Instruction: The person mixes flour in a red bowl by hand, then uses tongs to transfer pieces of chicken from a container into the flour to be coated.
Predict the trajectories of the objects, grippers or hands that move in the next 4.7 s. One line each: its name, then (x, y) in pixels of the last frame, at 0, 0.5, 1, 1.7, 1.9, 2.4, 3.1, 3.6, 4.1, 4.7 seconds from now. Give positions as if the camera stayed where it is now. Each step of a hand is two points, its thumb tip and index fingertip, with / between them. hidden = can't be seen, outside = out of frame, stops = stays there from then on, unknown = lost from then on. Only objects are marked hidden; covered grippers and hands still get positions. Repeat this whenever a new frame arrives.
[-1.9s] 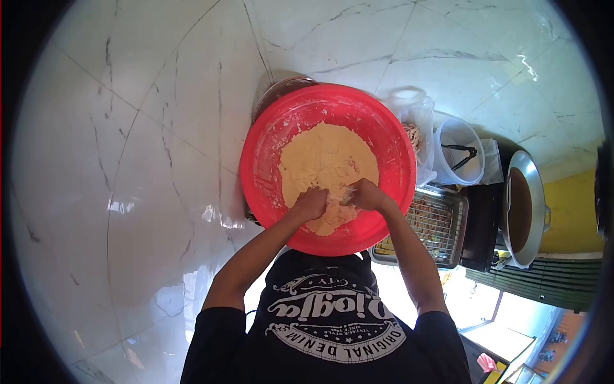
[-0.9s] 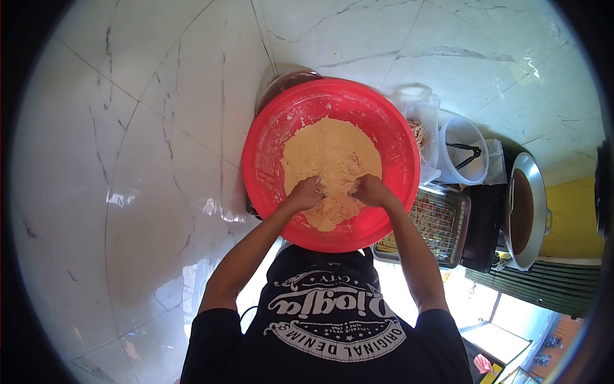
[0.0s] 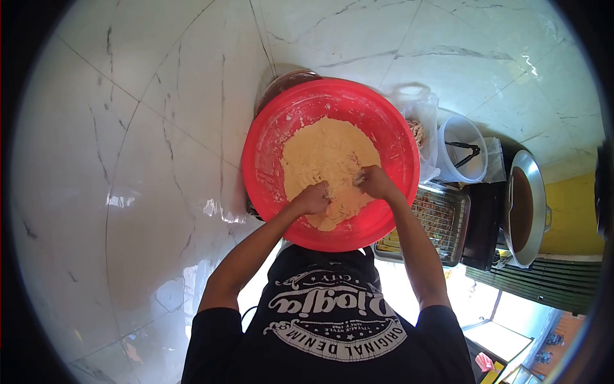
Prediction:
left hand: (330, 201)/(325, 193) (330, 203)/(328, 197) (338, 203)/(338, 185) (326, 213)/(330, 201) (324, 208)/(324, 200) (327, 180)/(327, 180) (321, 203)/(320, 193) (323, 193)/(321, 187) (316, 173)/(315, 178) (317, 222)/(315, 213)
right hand: (355, 189)/(354, 184) (349, 193)/(349, 191) (351, 193)/(343, 186) (360, 186)/(360, 175) (346, 220)/(342, 210) (351, 189)/(353, 187) (345, 196)/(350, 187) (340, 192)/(340, 188) (352, 170)/(362, 171) (333, 224)/(332, 212)

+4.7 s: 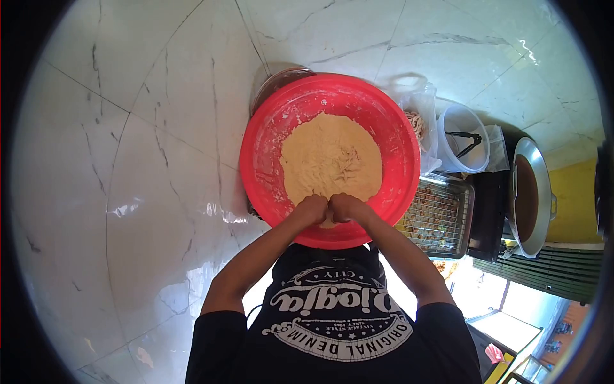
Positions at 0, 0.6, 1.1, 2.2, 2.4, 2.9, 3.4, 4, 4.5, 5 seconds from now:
left hand: (319, 219)/(317, 211) (325, 198)/(319, 194) (313, 173)/(305, 180) (325, 209)/(319, 202) (321, 204)/(314, 197) (326, 194)/(320, 187) (321, 177)/(317, 181) (321, 163)/(318, 169) (334, 192)/(330, 180) (324, 208)/(325, 195)
right hand: (335, 220)/(334, 209) (340, 197)/(349, 198) (348, 163)/(349, 167) (338, 206)/(343, 197) (337, 206)/(342, 201) (337, 192)/(341, 193) (343, 170)/(347, 173) (350, 162)/(349, 165) (346, 183)/(352, 175) (342, 213)/(348, 208)

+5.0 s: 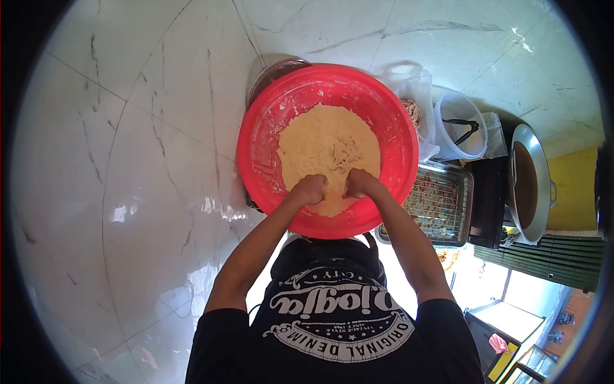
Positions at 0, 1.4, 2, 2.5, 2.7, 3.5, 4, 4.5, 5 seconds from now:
black tongs: (465, 128) (465, 128) (465, 128) (465, 128) (463, 126) (481, 126) (458, 117) (379, 158) (449, 126)
left hand: (323, 198)/(324, 185) (314, 152)/(308, 158) (320, 166)/(312, 161) (311, 166)/(302, 164) (313, 163)/(307, 162) (320, 153)/(321, 145) (316, 153)/(318, 139) (329, 157)/(327, 139) (334, 163)/(332, 160)
right hand: (342, 203)/(348, 197) (340, 154)/(339, 156) (409, 125)/(407, 122) (466, 141)/(456, 117) (465, 142)/(458, 119) (477, 144)/(485, 138) (459, 137)/(460, 123) (394, 170)/(390, 152) (458, 140)/(454, 126)

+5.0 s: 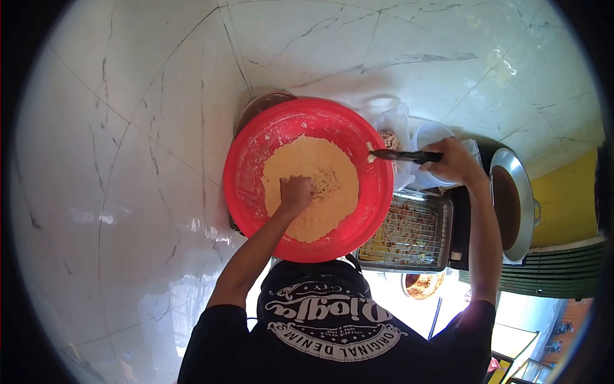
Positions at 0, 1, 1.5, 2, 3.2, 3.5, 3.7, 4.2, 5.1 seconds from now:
black tongs: (405, 156) (437, 165) (440, 158) (442, 160) (437, 152) (444, 151) (453, 145) (456, 148) (397, 155)
raw chicken strip: hidden hidden hidden hidden hidden hidden (421, 157) (427, 152) (373, 156)
left hand: (313, 192)/(312, 189) (299, 197)/(294, 191) (293, 205)/(288, 201) (291, 205)/(286, 201) (297, 204)/(293, 204) (297, 204)/(292, 203) (295, 201)/(290, 201) stops
right hand: (429, 169)/(425, 156) (446, 172)/(450, 160) (454, 167)/(459, 150) (455, 168)/(460, 154) (437, 154)/(437, 158) (447, 157)/(446, 156) (462, 155)/(459, 150) (473, 154)/(466, 145) (432, 166)/(428, 150)

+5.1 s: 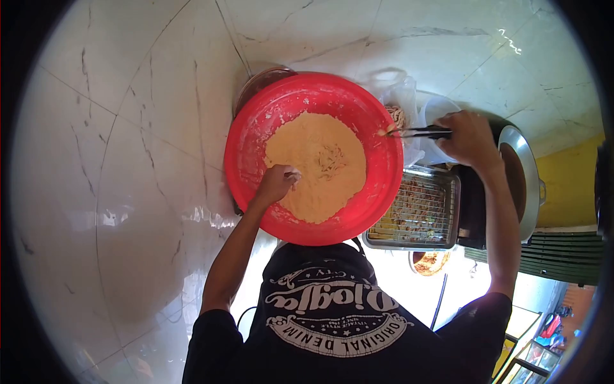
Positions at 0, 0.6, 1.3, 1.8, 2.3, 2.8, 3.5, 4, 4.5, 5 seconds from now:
black tongs: (420, 132) (343, 185) (345, 178) (460, 120) (442, 141) (443, 144) (448, 132) (450, 130) (450, 128) (456, 111)
raw chicken strip: (383, 132) (314, 199) stops
raw chicken strip: hidden hidden hidden hidden hidden hidden (431, 131) (430, 129) (429, 126) (427, 96)
left hand: (298, 180)/(297, 176) (298, 181)/(297, 176) (308, 183)/(310, 177) (301, 184)/(298, 174) (310, 181)/(308, 173) (319, 173)/(318, 169) (315, 170)/(314, 166) (326, 166)/(324, 164) (328, 164)/(327, 158) (306, 168)/(307, 162)
right hand: (445, 142)/(441, 126) (371, 192)/(368, 185) (368, 186)/(364, 172) (482, 129)/(483, 115) (456, 145)/(456, 137) (456, 146)/(455, 139) (466, 141)/(466, 131) (469, 143)/(468, 135) (466, 141)/(468, 129) (475, 126)/(476, 110)

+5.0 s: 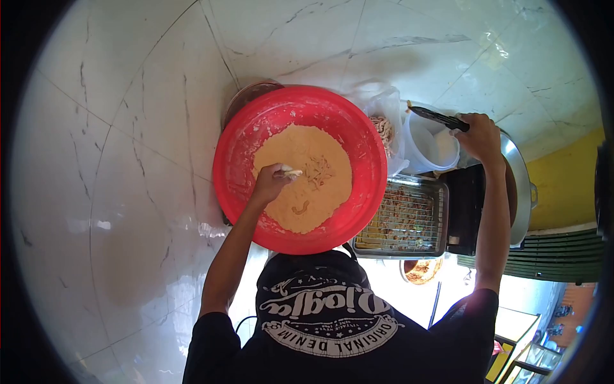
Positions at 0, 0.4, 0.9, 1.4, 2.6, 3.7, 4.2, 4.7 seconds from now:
black tongs: (438, 118) (335, 193) (328, 195) (326, 194) (436, 145) (445, 132) (431, 151) (437, 140)
raw chicken strip: (409, 106) (310, 200) (298, 201) stops
raw chicken strip: hidden hidden hidden hidden (420, 144) (425, 131) (422, 136) (420, 142)
left hand: (292, 179)/(292, 173) (279, 175)/(275, 168) (289, 188)/(289, 179) (289, 185)/(290, 180) (301, 171)/(298, 166) (293, 178)/(292, 175) stops
right hand: (458, 133)/(458, 117) (360, 193)/(357, 187) (352, 198)/(352, 189) (352, 208)/(353, 197) (454, 152)/(455, 145) (459, 145)/(465, 132) (445, 157)/(448, 149) (453, 150)/(461, 137)

